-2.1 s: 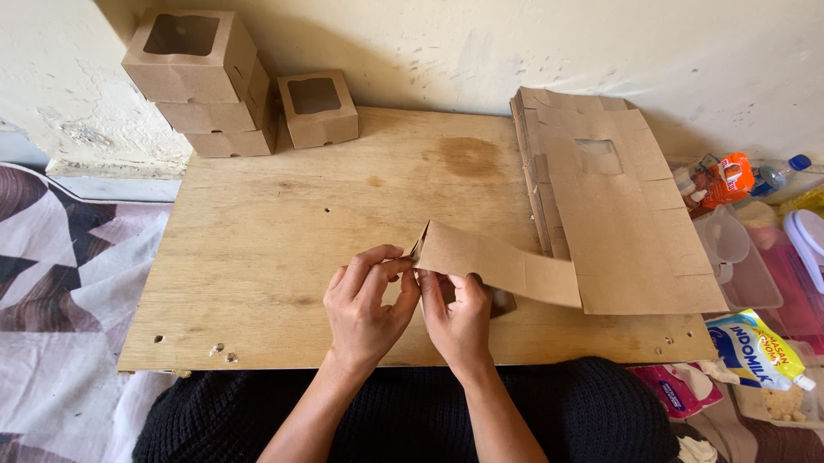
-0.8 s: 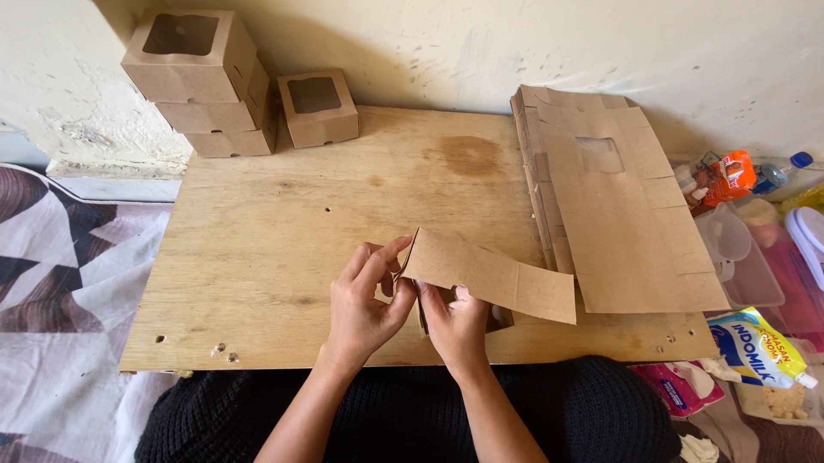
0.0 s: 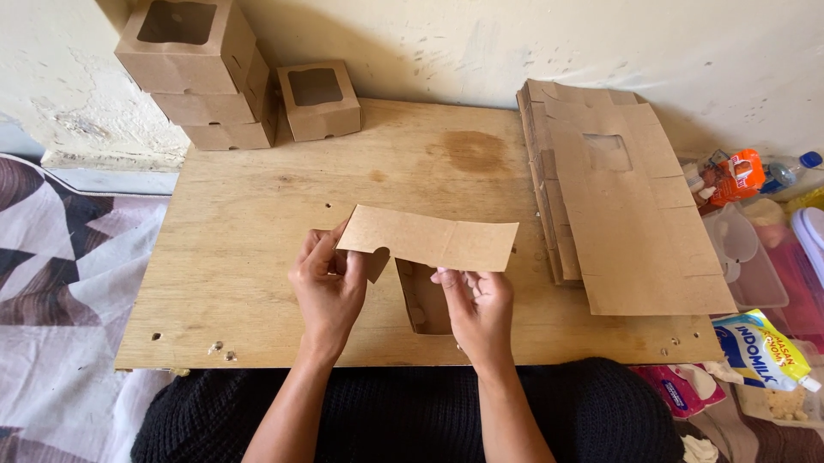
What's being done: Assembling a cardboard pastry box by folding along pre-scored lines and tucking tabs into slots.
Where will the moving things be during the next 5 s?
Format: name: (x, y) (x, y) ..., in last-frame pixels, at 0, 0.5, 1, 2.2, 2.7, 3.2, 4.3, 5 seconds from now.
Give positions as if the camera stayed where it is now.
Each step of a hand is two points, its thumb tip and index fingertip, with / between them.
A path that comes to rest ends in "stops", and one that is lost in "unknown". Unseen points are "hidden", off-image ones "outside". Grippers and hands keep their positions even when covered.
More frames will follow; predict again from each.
brown cardboard pastry box with window: (431, 264) (433, 267) (428, 268) (379, 244) (375, 244) (379, 253) (393, 249) (396, 259)
left hand: (347, 248)/(350, 217) (349, 244)/(348, 218) (350, 241)/(349, 216) (398, 271)/(386, 262) (405, 264)/(405, 268) (418, 275)/(415, 288) (420, 277)/(426, 261) (424, 285)/(430, 285)
right hand: (443, 270)/(443, 260) (497, 255)/(534, 228) (491, 250)/(497, 239) (446, 259)/(447, 256) (437, 264)/(436, 259) (435, 263)/(433, 258) (433, 268)/(432, 271) (437, 275)/(438, 280)

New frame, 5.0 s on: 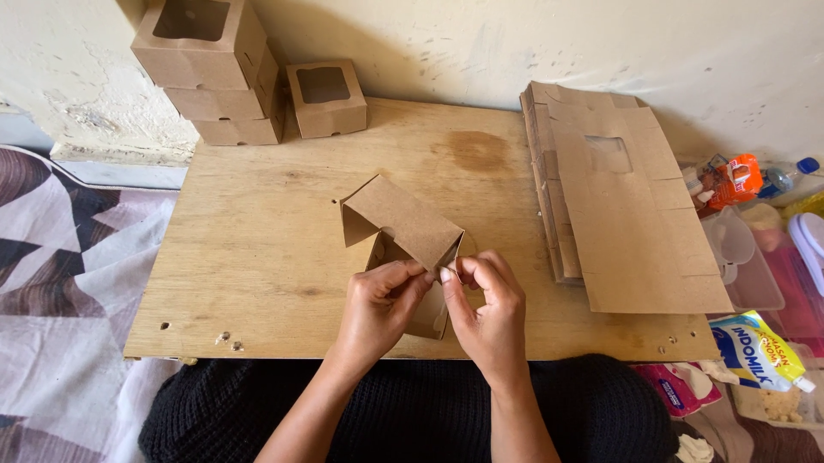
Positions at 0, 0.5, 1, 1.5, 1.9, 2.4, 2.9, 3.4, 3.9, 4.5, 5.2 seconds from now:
brown cardboard pastry box with window: (404, 253) (393, 259) (390, 277) (388, 272) (397, 285) (436, 272) (435, 262) (425, 268) (417, 274) (409, 288) (400, 294)
left hand: (431, 279)/(437, 279) (421, 271)/(421, 283) (419, 287)/(420, 283) (421, 287)/(416, 288) (433, 287)/(416, 293) (447, 327)/(464, 300) (383, 251)/(393, 220) (369, 258)/(386, 223) (372, 251)/(384, 233) (343, 269)/(362, 243) (333, 287)/(364, 262)
right hand: (444, 269)/(445, 274) (448, 270)/(451, 267) (447, 286)/(456, 270) (426, 293)/(443, 267) (428, 287)/(451, 232) (469, 257)/(482, 217) (454, 258)/(477, 219) (473, 247)/(465, 251) (462, 275)/(456, 239) (453, 284)/(448, 247) (456, 300)/(444, 272)

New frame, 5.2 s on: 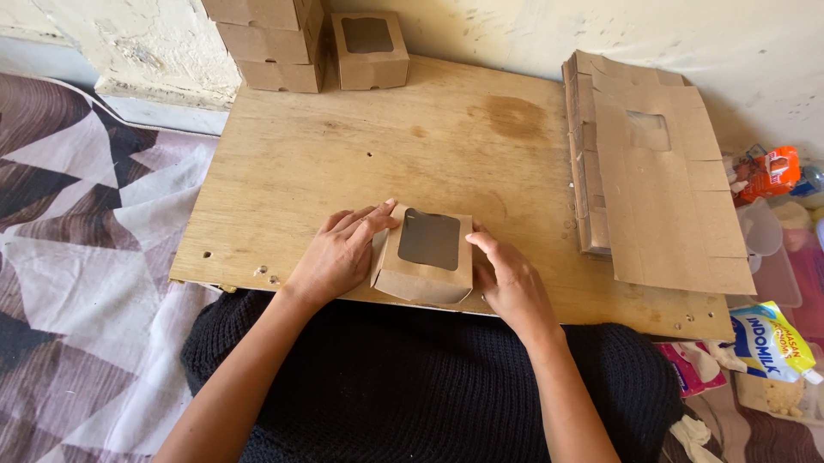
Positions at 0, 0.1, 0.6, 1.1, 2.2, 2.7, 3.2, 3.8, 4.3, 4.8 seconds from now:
brown cardboard pastry box with window: (426, 255) (427, 253) (433, 257) (466, 243) (479, 268) (480, 266) (460, 241) (455, 189) (411, 56) (370, 12)
left hand: (362, 241)/(395, 218) (356, 241)/(393, 221) (425, 277)/(407, 212) (448, 264)/(424, 208) (475, 254)/(459, 238) (465, 238)/(458, 217) (429, 220)/(400, 181) (432, 219)/(415, 175) (389, 100)/(365, 71) (351, 91)/(335, 40)
right hand: (478, 267)/(470, 237) (484, 267)/(470, 239) (465, 277)/(475, 241) (466, 279)/(493, 236) (477, 260)/(495, 235) (488, 252)/(498, 233) (493, 247)/(507, 211) (490, 215)/(495, 202) (442, 99)/(459, 87) (398, 50)/(414, 38)

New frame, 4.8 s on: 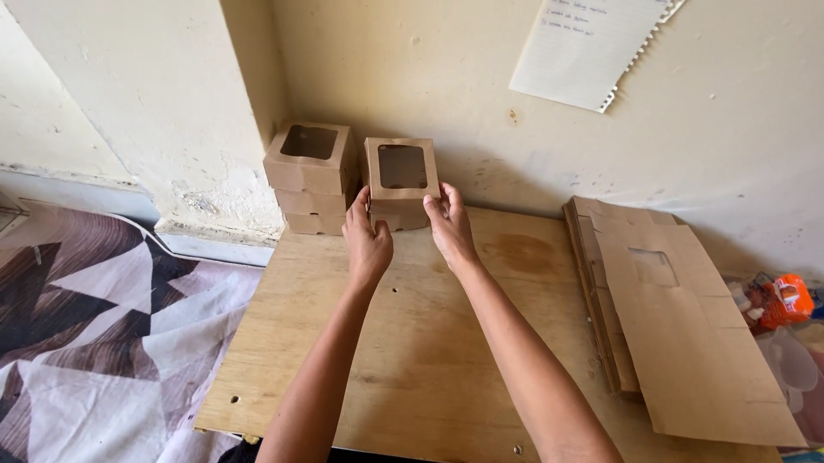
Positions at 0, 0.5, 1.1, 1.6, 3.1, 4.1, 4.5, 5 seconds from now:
flat cardboard box blank with window: (682, 322) (682, 322) (682, 322) (682, 322) (673, 316) (561, 329) (516, 349) (504, 339)
left hand: (380, 228)/(369, 188) (379, 234)/(372, 190) (380, 246)/(365, 210) (372, 254)/(355, 216) (653, 411)/(663, 411) outside outside/(506, 449) outside/(481, 437)
right hand: (424, 197)/(437, 184) (418, 209)/(434, 182) (427, 215)/(440, 196) (426, 231)/(435, 204) (680, 437)/(671, 390) outside outside/(527, 450) outside/(515, 438)

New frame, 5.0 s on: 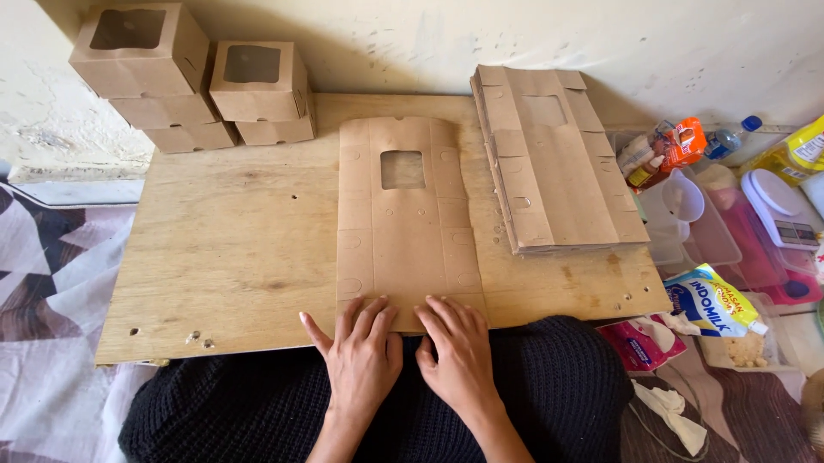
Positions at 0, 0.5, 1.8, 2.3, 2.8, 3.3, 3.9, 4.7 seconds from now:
flat cardboard box blank with window: (406, 221) (404, 214) (401, 199) (401, 197) (408, 192) (395, 186) (396, 187) (392, 194)
left hand: (386, 334)/(391, 310) (376, 310)/(382, 302) (389, 311)/(393, 276) (392, 315)/(397, 279) (402, 300)/(405, 273) (399, 295)/(404, 273) (403, 294)/(402, 269) (385, 299)/(384, 288)
right hand: (429, 342)/(421, 305) (435, 304)/(411, 295) (414, 296)/(410, 285) (411, 300)/(406, 278) (411, 300)/(406, 271) (426, 309)/(409, 269) (410, 295)/(410, 265) (407, 296)/(408, 280)

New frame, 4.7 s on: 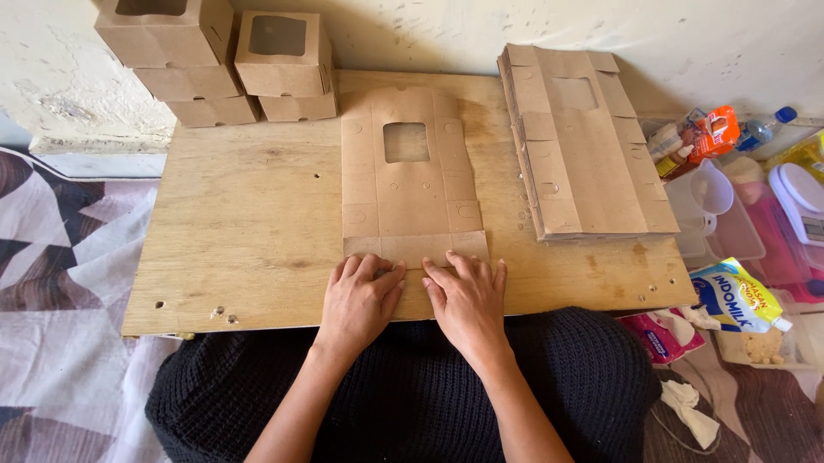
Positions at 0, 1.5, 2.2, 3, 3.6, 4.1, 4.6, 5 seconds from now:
flat cardboard box blank with window: (411, 177) (416, 193) (405, 237) (411, 260) (410, 222) (410, 217) stops
left hand: (402, 284)/(401, 273) (370, 284)/(324, 239) (359, 334)/(362, 324) (368, 324)/(391, 290) (359, 267)/(368, 269) (371, 262)/(372, 212) (439, 337)/(419, 273) (405, 294)/(411, 273)
right hand: (425, 282)/(426, 266) (474, 278)/(480, 257) (450, 299)/(448, 278) (462, 305)/(435, 296) (457, 274)/(454, 260) (447, 256)/(471, 232) (451, 256)/(485, 198) (417, 323)/(416, 272)

